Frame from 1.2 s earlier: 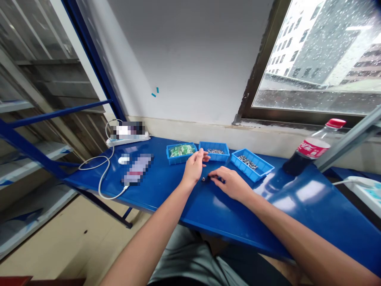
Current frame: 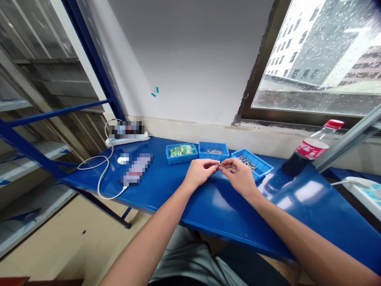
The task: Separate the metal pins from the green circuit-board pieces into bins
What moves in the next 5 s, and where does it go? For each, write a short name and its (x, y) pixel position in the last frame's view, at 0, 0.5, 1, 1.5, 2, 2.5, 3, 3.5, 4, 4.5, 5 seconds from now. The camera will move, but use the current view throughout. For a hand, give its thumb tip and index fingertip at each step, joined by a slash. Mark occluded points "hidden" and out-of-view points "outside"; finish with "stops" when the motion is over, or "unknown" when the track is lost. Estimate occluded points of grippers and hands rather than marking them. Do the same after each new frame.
small green circuit-board piece: (204, 180) (204, 180) (204, 180) (204, 180) (204, 180) (204, 180) (204, 180) (204, 180) (218, 162) stops
left hand: (217, 167)/(220, 163) (216, 168)/(219, 161) (219, 165)/(220, 168) (216, 169)/(219, 167) (217, 167)/(216, 159) (219, 168)/(215, 163) (216, 162)/(212, 159) (203, 149)/(208, 153) (217, 164)/(221, 162) stops
right hand: (219, 167)/(222, 166) (217, 168)/(221, 166) (220, 167)/(221, 165) (217, 168)/(219, 166) (219, 165)/(221, 163) (219, 166)/(220, 164) (218, 167)/(218, 165) (209, 182)/(202, 183) (221, 164)/(220, 162) stops

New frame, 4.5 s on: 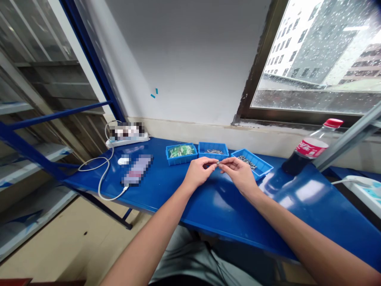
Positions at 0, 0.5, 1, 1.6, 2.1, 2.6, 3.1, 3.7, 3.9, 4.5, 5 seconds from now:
small green circuit-board piece: (218, 163) (216, 161) (213, 161) (214, 159) (213, 156) hidden hidden hidden hidden hidden hidden
left hand: (218, 165)/(219, 162) (217, 164)/(218, 161) (218, 163)/(212, 163) (216, 161)/(214, 160) (215, 159)/(214, 156) (217, 169)/(220, 166) (210, 155)/(214, 156) (174, 143)/(190, 148) (182, 143)/(195, 150) (194, 146)/(201, 153) (204, 154)/(207, 160)
right hand: (219, 164)/(222, 164) (219, 164)/(222, 164) (219, 164)/(221, 164) (219, 164)/(220, 165) (218, 166)/(219, 165) (218, 167)/(219, 166) (237, 159)/(235, 158) (198, 191)/(187, 181) (199, 190)/(187, 181) (198, 186)/(189, 174) (206, 177)/(197, 172)

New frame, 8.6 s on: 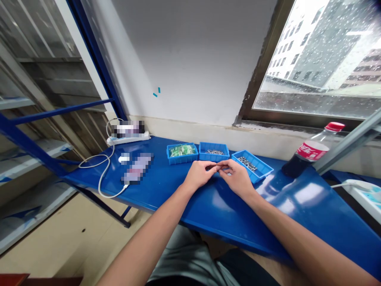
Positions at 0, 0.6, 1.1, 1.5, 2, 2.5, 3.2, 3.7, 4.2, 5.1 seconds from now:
left hand: (219, 168)/(221, 166) (215, 169)/(219, 165) (220, 167)/(221, 169) (215, 167)/(219, 164) (215, 168)/(219, 163) (216, 164)/(213, 157) (214, 161)/(209, 154) (213, 159)/(211, 152) (217, 168)/(218, 159) (205, 152)/(208, 158)
right hand: (219, 170)/(217, 166) (218, 169)/(220, 168) (219, 170)/(218, 167) (218, 168)/(217, 167) (217, 167)/(219, 167) (218, 166)/(217, 164) (216, 168)/(214, 165) (216, 167)/(215, 166) (218, 165)/(219, 165) (201, 189)/(191, 185)

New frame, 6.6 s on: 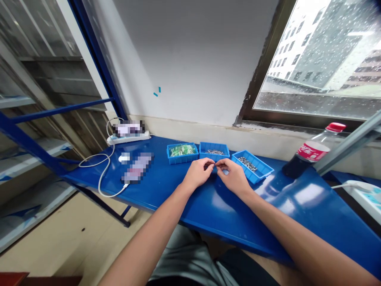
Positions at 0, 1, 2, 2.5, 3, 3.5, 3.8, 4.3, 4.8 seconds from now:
left hand: (214, 166)/(217, 164) (219, 167)/(218, 165) (216, 166)/(217, 162) (217, 168)/(219, 166) (213, 170)/(218, 160) (219, 168)/(220, 169) (213, 171)/(217, 168) (217, 167)/(216, 160) (213, 164)/(213, 156)

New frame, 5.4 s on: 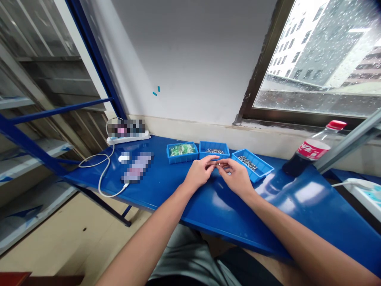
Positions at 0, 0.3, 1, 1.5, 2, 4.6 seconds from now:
blue plastic bin: (252, 164) (252, 164) (249, 165) (251, 155) (227, 169) (229, 155)
pile of small metal pin parts: (248, 162) (248, 162) (246, 162) (250, 155) (222, 170) (212, 175)
left hand: (215, 167)/(221, 158) (217, 170)/(223, 160) (216, 166)/(218, 162) (213, 160)/(215, 162) (212, 155)/(215, 156) (224, 187)/(221, 171)
right hand: (218, 166)/(217, 163) (221, 168)/(219, 166) (242, 166)/(251, 152) (248, 159)/(261, 143) (231, 177)/(232, 150) (223, 169)/(236, 142)

